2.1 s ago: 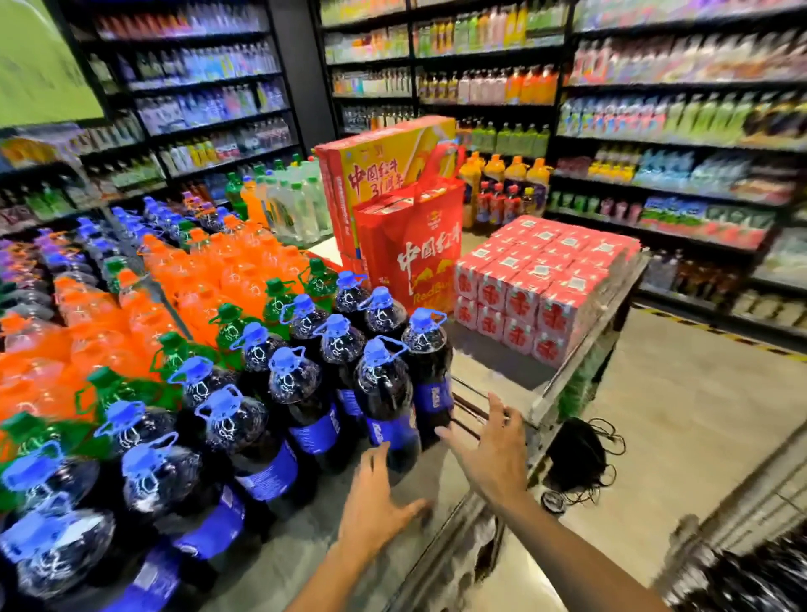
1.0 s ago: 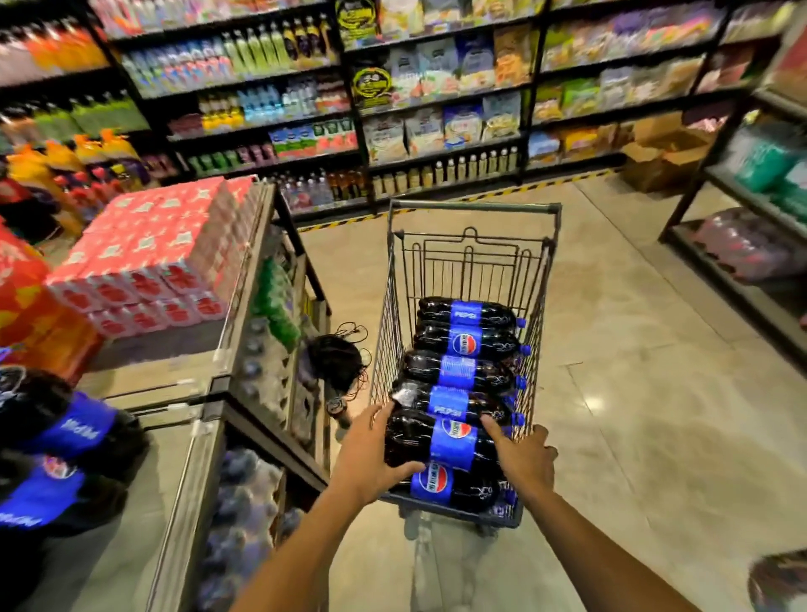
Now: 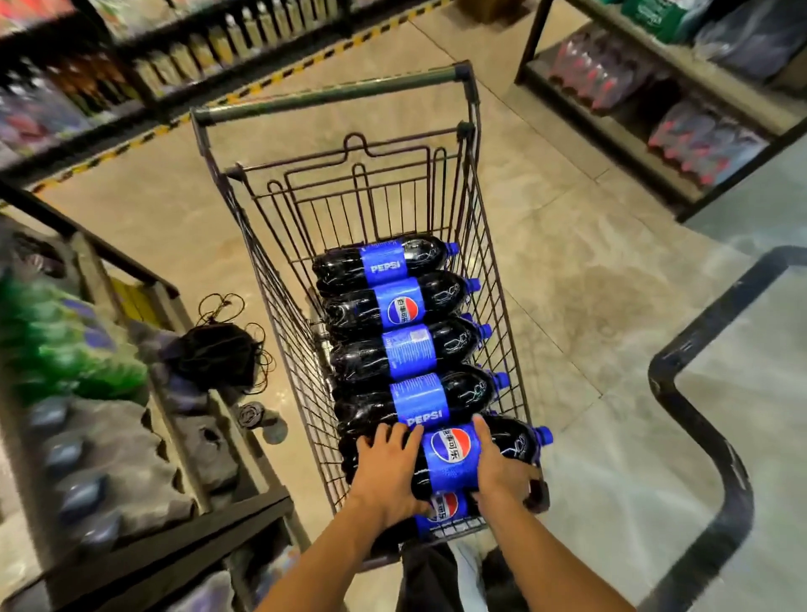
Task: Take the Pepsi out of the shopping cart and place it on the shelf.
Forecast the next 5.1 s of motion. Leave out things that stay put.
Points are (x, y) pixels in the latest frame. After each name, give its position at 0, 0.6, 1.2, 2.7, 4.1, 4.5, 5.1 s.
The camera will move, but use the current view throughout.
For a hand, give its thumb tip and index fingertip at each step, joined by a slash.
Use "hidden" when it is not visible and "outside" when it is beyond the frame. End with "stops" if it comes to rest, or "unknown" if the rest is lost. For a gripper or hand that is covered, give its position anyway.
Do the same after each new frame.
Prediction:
large Pepsi bottle: (453, 457) (454, 455) (435, 422) outside outside outside outside
left hand: (434, 509)/(415, 422) (445, 510)/(413, 437) (489, 521)/(411, 470) outside unknown
right hand: (475, 411)/(517, 467) (475, 420)/(528, 458) (449, 388)/(516, 367) unknown

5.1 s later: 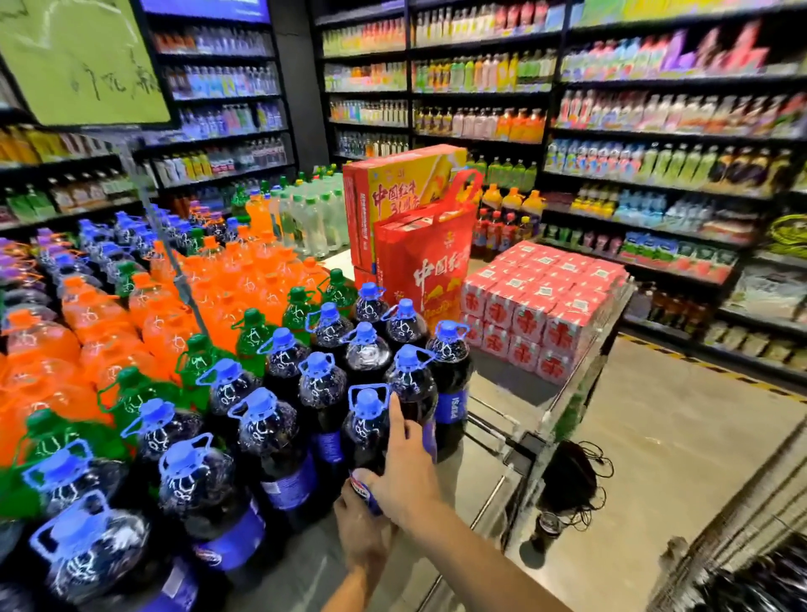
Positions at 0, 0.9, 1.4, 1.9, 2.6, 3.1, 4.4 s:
left hand: (392, 509)/(364, 495) outside/(746, 532) outside outside outside outside outside
right hand: (354, 468)/(400, 390) outside outside outside outside outside (361, 534)/(446, 492)

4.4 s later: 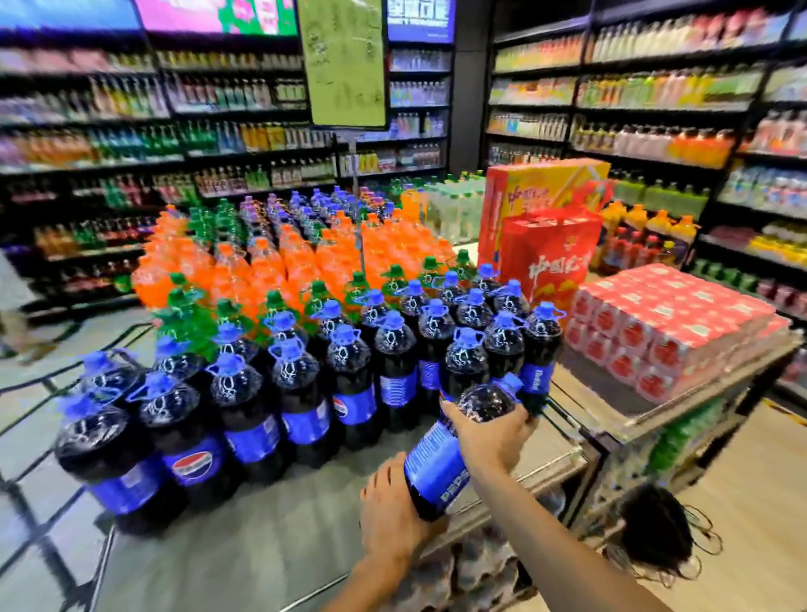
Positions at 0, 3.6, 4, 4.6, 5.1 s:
large Pepsi bottle: (449, 456) (404, 383) (410, 390) (418, 399) (418, 399)
right hand: (446, 406)/(512, 411) (394, 402)/(447, 360) (430, 429)/(469, 402) outside outside

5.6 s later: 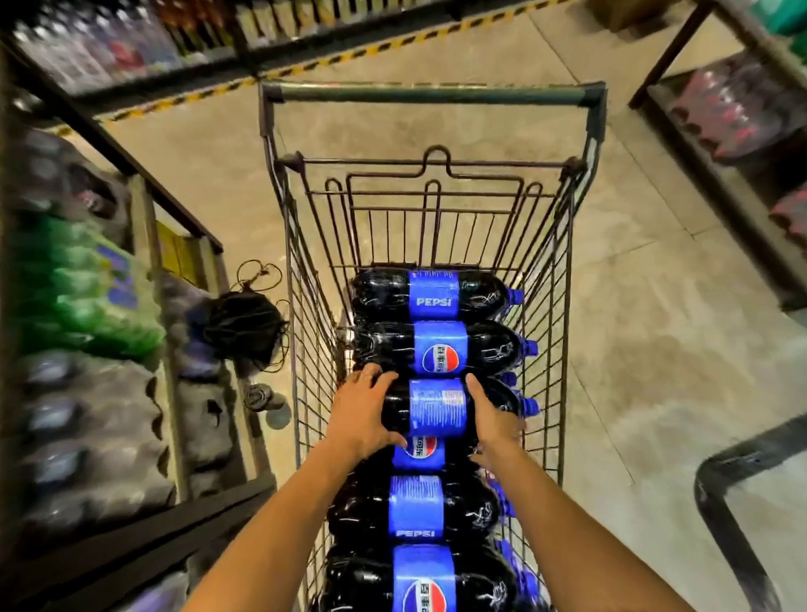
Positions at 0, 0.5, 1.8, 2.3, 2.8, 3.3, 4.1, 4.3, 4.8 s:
large Pepsi bottle: (438, 406) (442, 413) outside hidden hidden hidden hidden hidden hidden
left hand: (410, 443)/(393, 369) (404, 465)/(393, 376) outside unknown
right hand: (466, 372)/(510, 418) (457, 373)/(518, 419) outside unknown

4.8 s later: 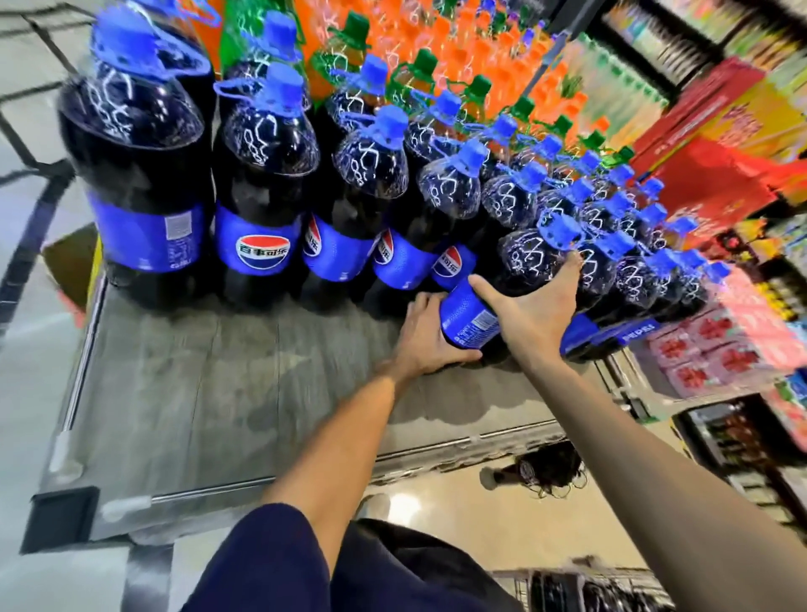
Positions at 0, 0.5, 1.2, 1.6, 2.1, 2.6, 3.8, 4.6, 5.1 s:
large Pepsi bottle: (494, 297) (501, 298) (505, 297) (510, 295) (532, 300) stops
left hand: (482, 356)/(447, 300) (490, 356)/(444, 305) (483, 360)/(434, 307) (485, 371)/(431, 324) (683, 505)/(644, 427) outside outside outside outside
right hand: (476, 276)/(568, 253) (482, 279)/(572, 260) (478, 281)/(575, 263) (492, 289)/(582, 265) (749, 479)/(756, 488) outside outside outside outside

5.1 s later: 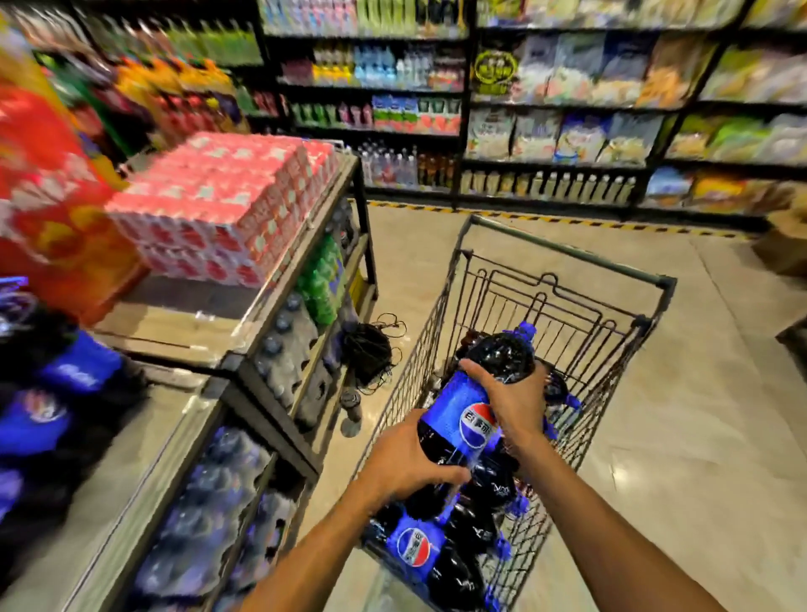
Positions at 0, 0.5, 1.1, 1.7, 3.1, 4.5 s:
large Pepsi bottle: (464, 419) (368, 553) outside outside outside outside
left hand: (467, 476)/(436, 424) outside/(340, 557) outside outside outside outside
right hand: (462, 359)/(518, 359) (327, 477)/(389, 407) outside outside outside outside

